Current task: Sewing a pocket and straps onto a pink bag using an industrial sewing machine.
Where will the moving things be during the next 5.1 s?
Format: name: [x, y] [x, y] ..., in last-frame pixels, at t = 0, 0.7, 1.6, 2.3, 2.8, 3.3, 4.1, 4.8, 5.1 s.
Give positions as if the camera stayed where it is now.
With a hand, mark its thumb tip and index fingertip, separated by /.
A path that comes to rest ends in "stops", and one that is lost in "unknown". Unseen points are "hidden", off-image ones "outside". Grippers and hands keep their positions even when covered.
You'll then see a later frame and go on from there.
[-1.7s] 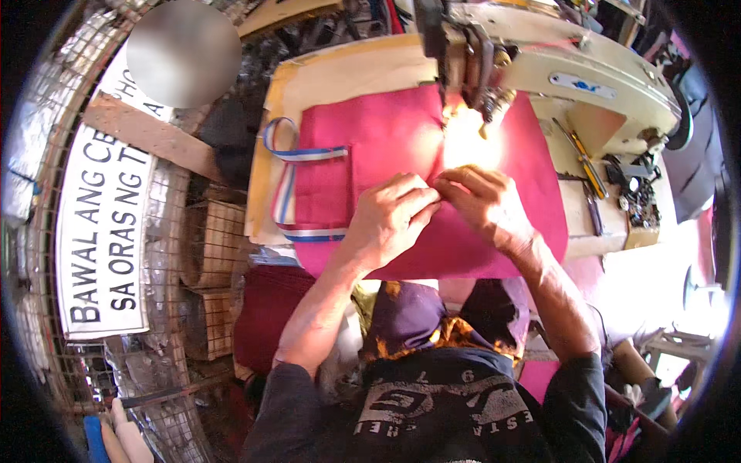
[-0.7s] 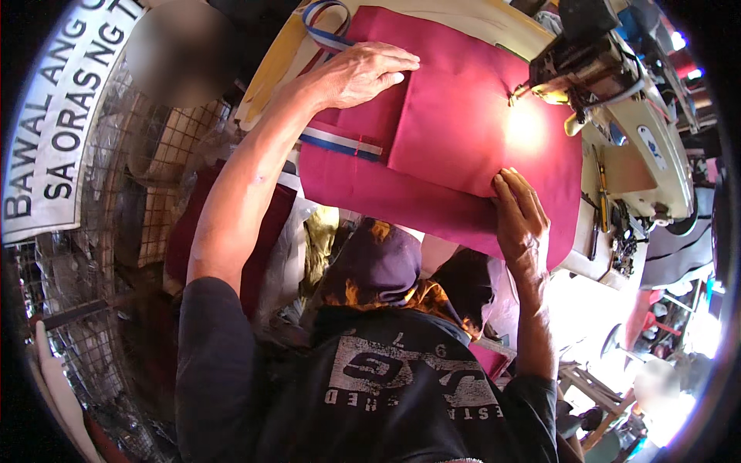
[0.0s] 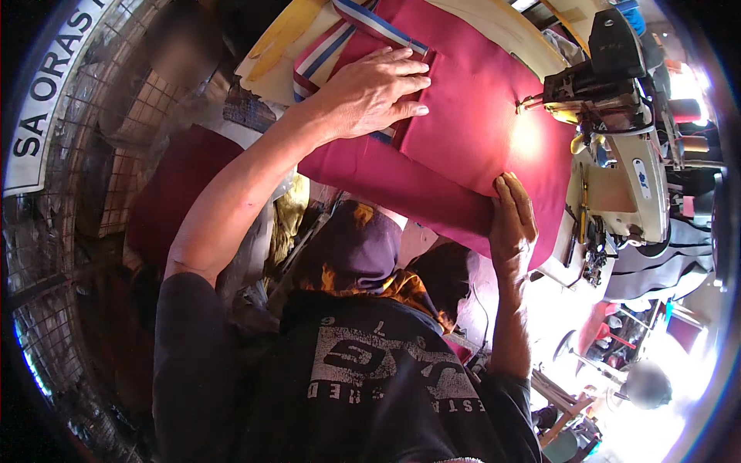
pink bag panel with pocket and striped strap: [457, 125] [457, 125] [480, 133] [480, 131] [486, 129] [491, 126] [488, 113] stops
left hand: [422, 113]/[425, 79] [406, 140]/[429, 84] [480, 163]/[501, 137] [477, 164]/[500, 133] [483, 149]/[506, 117] [479, 150]/[502, 134] [478, 131]/[502, 119] [475, 145]/[493, 128] [478, 143]/[492, 129]
right hand: [497, 196]/[500, 179] [498, 202]/[496, 179] [480, 214]/[493, 186] [486, 215]/[492, 179] [492, 199]/[502, 163] [493, 195]/[502, 158] [495, 161]/[504, 141] [501, 157]/[506, 152] [501, 161]/[504, 153]

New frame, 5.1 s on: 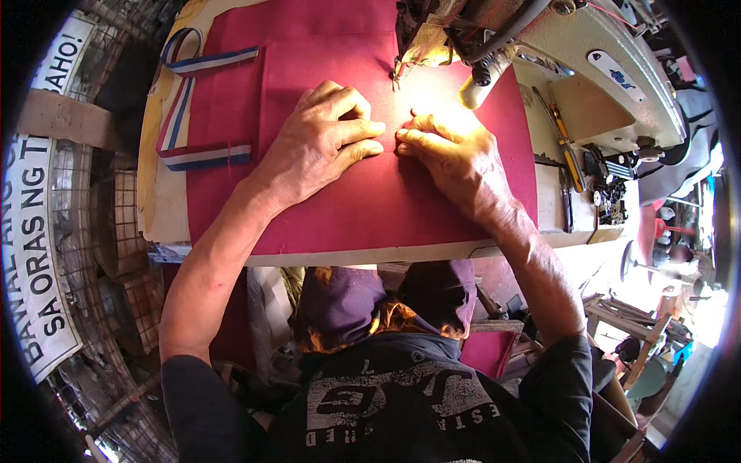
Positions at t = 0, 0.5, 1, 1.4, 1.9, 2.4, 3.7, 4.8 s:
pink bag panel with pocket and striped strap: [361, 106] [356, 104] [356, 103] [366, 112] [368, 111] [369, 111] [365, 110] [358, 63]
left hand: [374, 151]/[380, 126] [380, 148]/[384, 131] [369, 152]/[383, 132] [361, 153]/[388, 141] [368, 152]/[398, 136] [361, 151]/[395, 138] [376, 189]/[394, 141] [360, 132]/[386, 93]
right hand: [412, 155]/[410, 145] [415, 156]/[408, 136] [429, 163]/[408, 137] [418, 183]/[408, 143] [423, 180]/[415, 146] [421, 178]/[414, 140] [415, 197]/[409, 149] [677, 155]/[678, 132]

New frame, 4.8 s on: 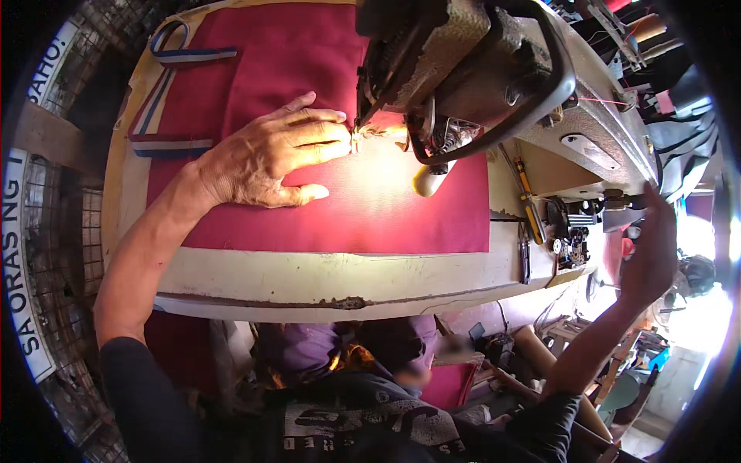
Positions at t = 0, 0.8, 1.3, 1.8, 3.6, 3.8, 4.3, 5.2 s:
pink bag panel with pocket and striped strap: [322, 116] [318, 114] [282, 151] [297, 180] [292, 197] [287, 191] [291, 179] [278, 181]
left hand: [319, 190]/[347, 150] [325, 190]/[353, 145] [347, 183]/[344, 140] [384, 190]/[364, 163] [282, 208]/[294, 183] [270, 195]/[269, 168] [268, 164]/[281, 161] [257, 177]/[257, 167]
right hand: [646, 207]/[650, 183] [657, 149]/[655, 140] [652, 166]/[651, 156] [650, 173]/[652, 162] [308, 216]/[302, 184] [296, 203]/[285, 183] [298, 195]/[279, 164] [344, 164]/[320, 133]

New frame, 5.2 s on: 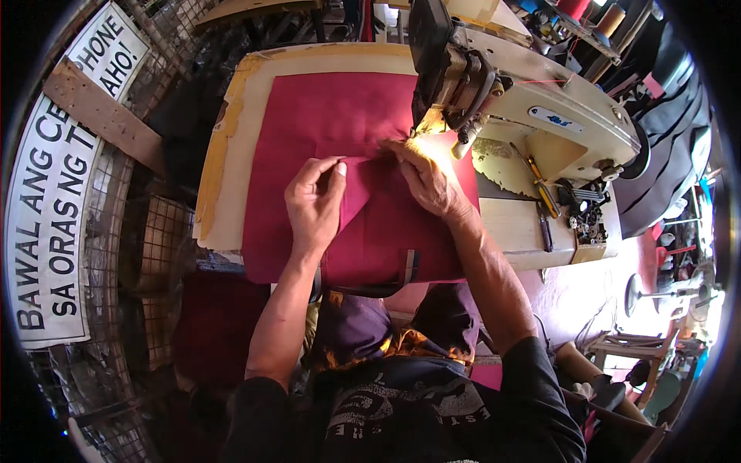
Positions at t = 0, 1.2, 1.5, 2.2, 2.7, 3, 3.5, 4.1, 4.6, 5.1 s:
pink bag panel with pocket and striped strap: [357, 171] [360, 172] [362, 173] [369, 172] [371, 173] [377, 188] [375, 189] [374, 187] [377, 189] [379, 181]
left hand: [343, 166]/[343, 160] [355, 170]/[353, 170] [351, 172]/[346, 171] [354, 182]/[352, 178] [400, 218]/[406, 205] [405, 239]/[411, 229] [405, 235]/[412, 227] [393, 250]/[406, 230] [410, 209]/[407, 161] [412, 217]/[410, 161]
right hand: [402, 162]/[386, 139] [402, 159]/[384, 152] [398, 161]/[387, 153] [371, 182]/[370, 175] [430, 237]/[430, 213] [427, 277]/[422, 258] [426, 275]/[422, 258] [410, 274]/[418, 234] [410, 276]/[417, 234] [430, 276]/[423, 238]

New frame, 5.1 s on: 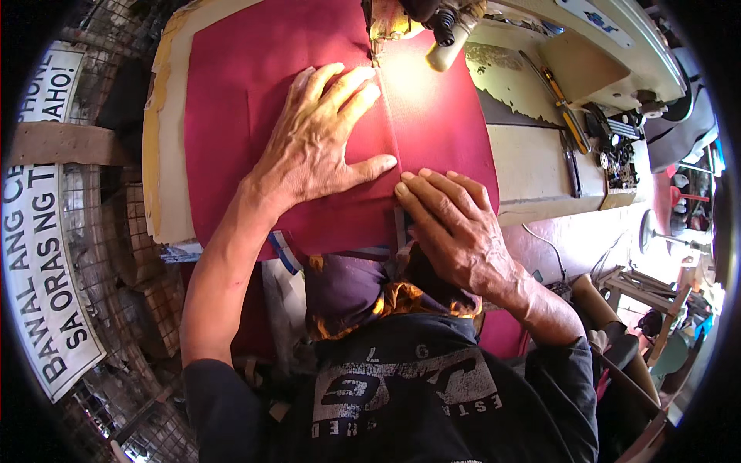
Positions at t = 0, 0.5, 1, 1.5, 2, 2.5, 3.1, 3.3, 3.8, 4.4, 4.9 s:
pink bag panel with pocket and striped strap: [336, 118] [332, 112] [329, 105] [330, 96] [329, 88] [330, 69] [328, 60] [330, 58] [300, 70] [318, 60] [321, 67]
left hand: [389, 158]/[376, 84] [379, 150]/[371, 88] [374, 142]/[368, 84] [367, 142]/[372, 91] [361, 122]/[371, 93] [365, 104]/[370, 83] [365, 105]/[365, 87] [365, 124]/[377, 89] [386, 124]/[376, 84] [379, 121]/[377, 77] [379, 123]/[377, 82]
right hand: [421, 234]/[404, 187] [425, 224]/[398, 173] [411, 208]/[391, 160] [413, 197]/[392, 150] [407, 161]/[387, 120] [405, 141]/[387, 100] [404, 120]/[382, 81] [408, 112]/[410, 65] [414, 114]/[392, 82] [412, 113]/[403, 80] [410, 119]/[389, 84]

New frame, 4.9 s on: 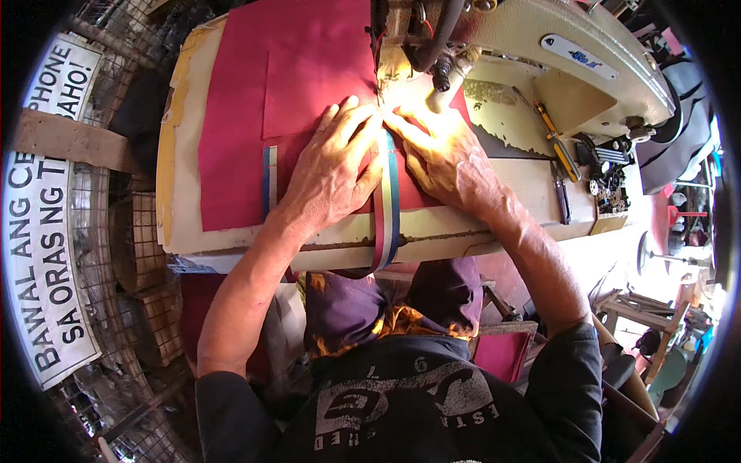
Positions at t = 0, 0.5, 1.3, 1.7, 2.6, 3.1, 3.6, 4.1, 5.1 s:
pink bag panel with pocket and striped strap: [331, 100] [333, 96] [335, 80] [334, 79] [335, 87] [337, 88] [336, 93] [335, 98] [335, 88]
left hand: [382, 154]/[382, 116] [377, 160]/[375, 115] [380, 140]/[375, 103] [380, 136]/[374, 97] [378, 132]/[373, 93] [379, 137]/[374, 94] [381, 148]/[377, 105] [384, 156]/[378, 109] [381, 143]/[376, 99]
right hand: [411, 151]/[393, 118] [399, 150]/[389, 120] [603, 182]/[607, 157] [601, 174]/[603, 152] [609, 178]/[601, 152] [602, 173]/[590, 155] [602, 172]/[589, 153] [603, 177]/[604, 151] [607, 182]/[606, 155]

